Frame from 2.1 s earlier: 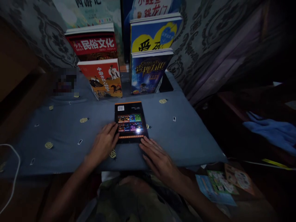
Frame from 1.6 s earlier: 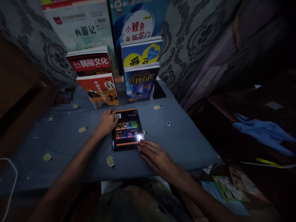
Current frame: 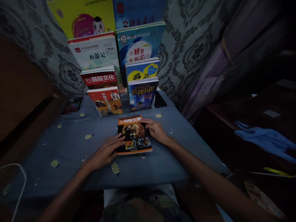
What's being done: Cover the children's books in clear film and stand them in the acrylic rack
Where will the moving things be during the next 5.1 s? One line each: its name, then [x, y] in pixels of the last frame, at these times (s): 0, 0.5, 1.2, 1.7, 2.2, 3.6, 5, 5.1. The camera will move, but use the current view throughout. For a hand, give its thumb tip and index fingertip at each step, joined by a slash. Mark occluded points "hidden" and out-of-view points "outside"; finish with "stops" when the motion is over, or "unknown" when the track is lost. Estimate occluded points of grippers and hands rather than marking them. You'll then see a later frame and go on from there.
orange and black lion-cover book: [134, 135] [133, 136] [133, 136] [133, 136] [133, 136] [131, 128] stops
left hand: [115, 151]/[127, 142] [118, 125]/[122, 122] [120, 126]/[124, 122] [121, 126]/[124, 122] [133, 126]/[140, 121] [143, 144]/[150, 141] [132, 124]/[138, 126] [133, 126]/[138, 127]
right hand: [149, 129]/[146, 133] [142, 126]/[136, 128] [126, 132]/[125, 123] [141, 121]/[136, 117] [143, 115]/[139, 112] [142, 117]/[137, 114] [140, 157]/[137, 142] [143, 155]/[139, 142]

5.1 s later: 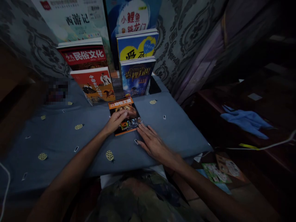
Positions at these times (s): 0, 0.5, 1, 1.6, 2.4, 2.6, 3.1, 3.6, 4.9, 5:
orange and black lion-cover book: [125, 116] [124, 116] [125, 118] [106, 108] [91, 87] [94, 88] [96, 87] stops
left hand: [128, 113]/[132, 114] [115, 113]/[114, 107] [113, 111]/[115, 106] [92, 111]/[96, 105] [79, 88]/[80, 79] [81, 86]/[77, 77] [83, 87]/[82, 81] [83, 87]/[82, 80] [71, 99]/[65, 99] [72, 99]/[66, 99]
right hand: [138, 141]/[134, 129] [133, 116]/[129, 113] [136, 112]/[134, 108] [123, 113]/[121, 114] [108, 86]/[108, 88] [112, 88]/[110, 88] [112, 90]/[109, 80] [112, 90]/[109, 80] [117, 121]/[113, 113] [117, 121]/[112, 113]

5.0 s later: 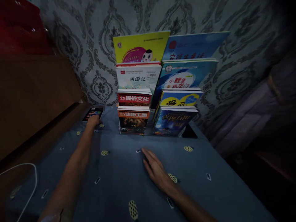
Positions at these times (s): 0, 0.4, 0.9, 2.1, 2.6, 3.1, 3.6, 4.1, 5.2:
red and black Great Wall book: [93, 114] [94, 114] [94, 114] [105, 147] [106, 148] [106, 148] [106, 148] [105, 154] [155, 175]
left hand: [103, 122]/[99, 120] [100, 123]/[99, 119] [101, 120]/[99, 118] [102, 151]/[104, 148] [96, 121]/[96, 119] [102, 111]/[100, 109] [110, 117]/[110, 114] [103, 139]/[105, 134] [130, 148]/[138, 147]
right hand: [144, 162]/[139, 150] [144, 161]/[139, 150] [144, 160]/[139, 150] [142, 161]/[136, 156] [143, 161]/[136, 155] [143, 160]/[136, 152] [142, 159]/[135, 154] [141, 160]/[134, 156] [162, 156]/[156, 147]

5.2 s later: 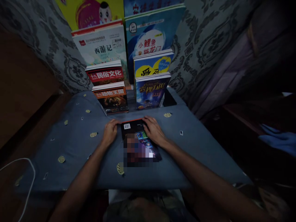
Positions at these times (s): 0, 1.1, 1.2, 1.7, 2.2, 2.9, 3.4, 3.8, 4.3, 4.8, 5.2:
left hand: [115, 125]/[123, 123] [130, 126]/[137, 123] [132, 125]/[140, 123] [140, 124]/[147, 121] [139, 125]/[148, 121] [143, 128]/[149, 124] [142, 131]/[149, 128] [148, 144]/[155, 141] [152, 165]/[162, 161] [145, 170]/[154, 164] [121, 174]/[132, 167]
right hand: [144, 125]/[140, 119] [149, 119]/[146, 112] [149, 119]/[146, 112] [150, 118]/[146, 111] [149, 120]/[144, 115] [151, 135]/[144, 130] [154, 143]/[147, 135] [158, 165]/[154, 145] [158, 171]/[154, 146] [160, 162]/[151, 150] [159, 162]/[151, 150]

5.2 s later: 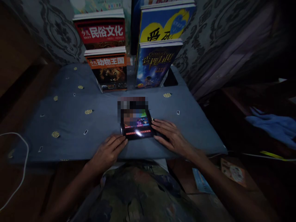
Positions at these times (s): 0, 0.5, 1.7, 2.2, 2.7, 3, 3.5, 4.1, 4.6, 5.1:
red and black Great Wall book: [136, 118] [136, 118] [139, 120] [138, 119] [137, 120] [138, 124] [139, 143] [145, 104] [137, 114] [137, 116]
left hand: [119, 146]/[130, 141] [120, 147]/[128, 142] [119, 146]/[129, 140] [123, 145]/[132, 137] [133, 117]/[135, 107] [135, 118]/[136, 108] [136, 134]/[141, 122] [128, 115]/[130, 106] [127, 114]/[124, 108] [126, 110]/[126, 103]
right hand: [155, 136]/[148, 126] [124, 148]/[117, 133] [131, 106]/[136, 96] [138, 127]/[140, 111] [141, 134]/[140, 119] [140, 147]/[141, 125] [154, 159]/[142, 153] [166, 83]/[155, 88] [145, 94]/[143, 92] [148, 102]/[144, 96]

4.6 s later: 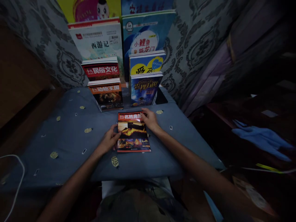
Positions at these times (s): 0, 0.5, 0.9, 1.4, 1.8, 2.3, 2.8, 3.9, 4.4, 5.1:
red and black Great Wall book: [133, 131] [133, 132] [133, 132] [133, 133] [133, 132] [133, 131] [133, 132] [124, 129] stops
left hand: [123, 131]/[120, 125] [123, 127]/[123, 121] [130, 123]/[130, 116] [140, 121]/[143, 115] [142, 123]/[145, 122] [148, 154]/[151, 148] [134, 135]/[135, 125] [139, 134]/[137, 125] [139, 130]/[136, 130] [138, 133]/[137, 128]
right hand: [139, 112]/[137, 111] [142, 120]/[138, 114] [146, 119]/[142, 109] [145, 118]/[143, 107] [145, 118]/[140, 110] [144, 118]/[139, 110] [138, 123]/[136, 116] [134, 147]/[128, 148] [153, 118]/[149, 114] [144, 126]/[139, 123]

